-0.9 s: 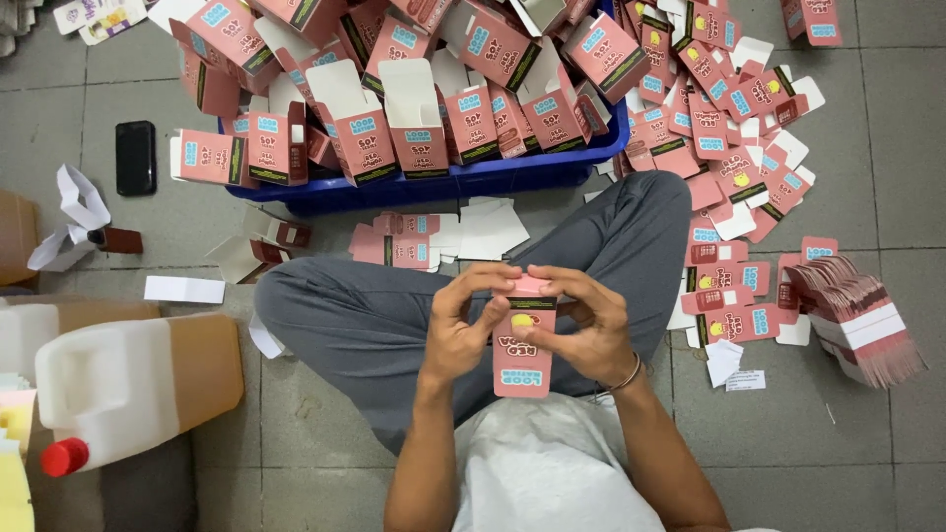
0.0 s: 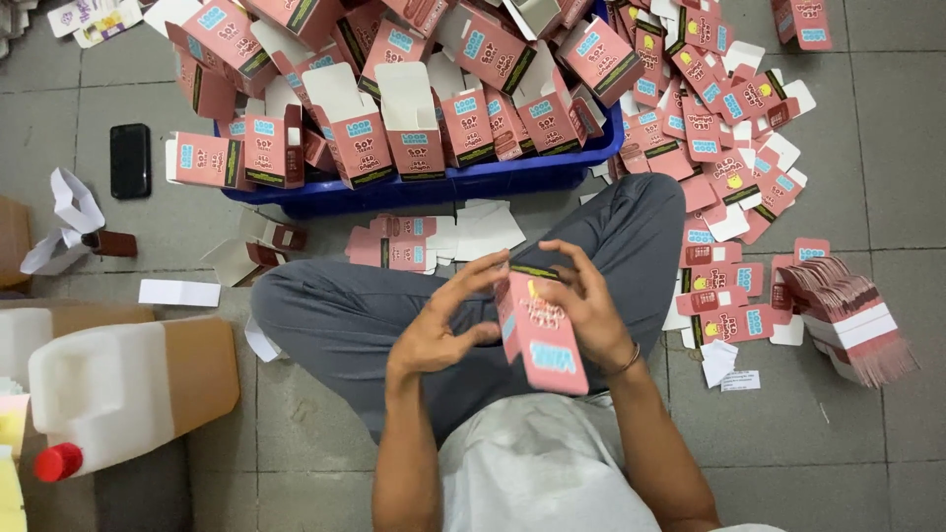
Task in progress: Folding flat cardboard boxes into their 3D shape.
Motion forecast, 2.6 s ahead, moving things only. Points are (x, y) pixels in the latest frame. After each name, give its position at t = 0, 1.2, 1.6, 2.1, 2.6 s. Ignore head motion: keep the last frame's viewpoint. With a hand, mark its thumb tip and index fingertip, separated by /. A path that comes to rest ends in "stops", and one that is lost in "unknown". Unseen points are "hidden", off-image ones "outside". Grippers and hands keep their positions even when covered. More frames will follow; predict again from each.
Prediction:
pink cardboard box: (541, 330) (638, 265) stops
white square card: (492, 229) (498, 230) (500, 230) (504, 244) (508, 279)
left hand: (507, 331)/(511, 270) (497, 252)/(487, 216) (495, 255)/(488, 212) (515, 278)/(488, 231) (487, 283)/(469, 252)
right hand: (540, 284)/(546, 246) (646, 273)/(674, 253) (646, 254)/(678, 240) (521, 265)/(537, 249) (530, 277)/(536, 247)

